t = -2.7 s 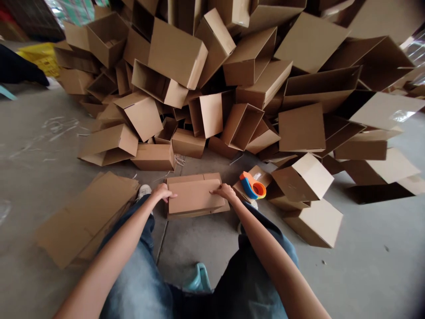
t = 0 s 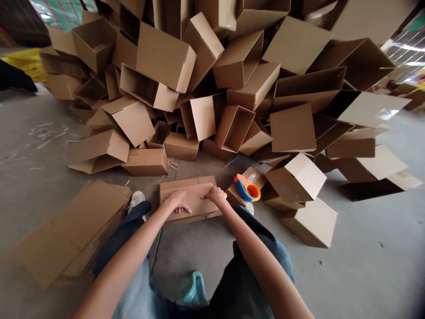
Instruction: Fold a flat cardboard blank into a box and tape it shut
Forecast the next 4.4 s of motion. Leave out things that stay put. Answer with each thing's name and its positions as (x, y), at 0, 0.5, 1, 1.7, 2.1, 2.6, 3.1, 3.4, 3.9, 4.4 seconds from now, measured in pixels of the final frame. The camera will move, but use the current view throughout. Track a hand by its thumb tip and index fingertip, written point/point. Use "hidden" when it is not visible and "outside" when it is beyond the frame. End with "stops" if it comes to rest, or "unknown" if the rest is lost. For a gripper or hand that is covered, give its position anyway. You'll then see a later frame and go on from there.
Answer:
left hand: (192, 215)/(182, 213) (196, 209)/(183, 212) (190, 200)/(175, 215) (190, 201)/(175, 215) (190, 201)/(176, 215) (190, 201)/(176, 214) (188, 199)/(175, 214) (189, 199)/(176, 213) (191, 202)/(176, 211) (191, 204)/(176, 208)

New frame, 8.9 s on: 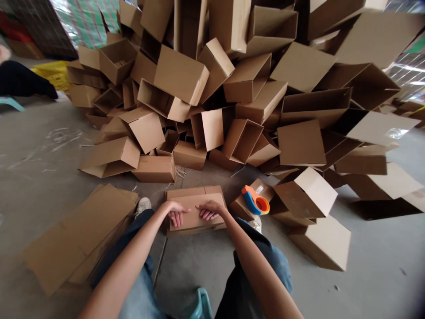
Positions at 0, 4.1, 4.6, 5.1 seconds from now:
left hand: (195, 211)/(181, 225) (200, 209)/(188, 220) stops

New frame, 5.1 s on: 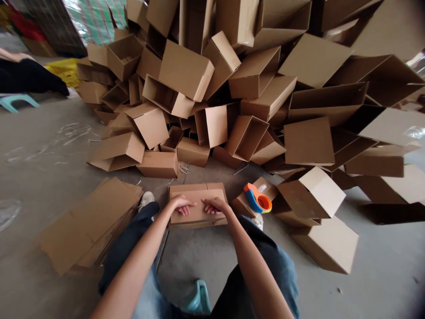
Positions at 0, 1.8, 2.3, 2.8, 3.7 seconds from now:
left hand: (200, 205)/(188, 214) (200, 203)/(191, 212) (200, 202)/(190, 212) (195, 207)/(187, 213) (189, 209)/(181, 207)

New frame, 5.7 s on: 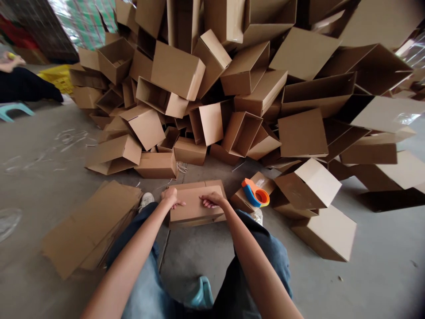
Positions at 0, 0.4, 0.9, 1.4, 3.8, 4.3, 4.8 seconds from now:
blue and orange tape dispenser: (255, 193) (255, 193) (255, 193) (255, 193) (213, 183) (204, 190) (195, 197)
right hand: (199, 197)/(203, 204) (198, 199)/(203, 204) (198, 199)/(203, 204) (198, 199)/(203, 205) (221, 185)/(221, 186) unknown

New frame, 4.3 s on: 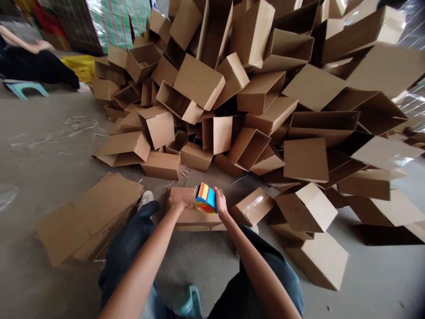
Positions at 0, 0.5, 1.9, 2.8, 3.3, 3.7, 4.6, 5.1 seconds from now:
blue and orange tape dispenser: (211, 196) (202, 201) (202, 201) (194, 201) (190, 199) (197, 199) (202, 199) (198, 200)
left hand: (192, 207)/(183, 206) (190, 209)/(183, 209) (188, 199)/(190, 201) (176, 200)/(176, 201) (173, 199)/(170, 201) (163, 198)/(156, 201) (146, 205)/(140, 209) unknown

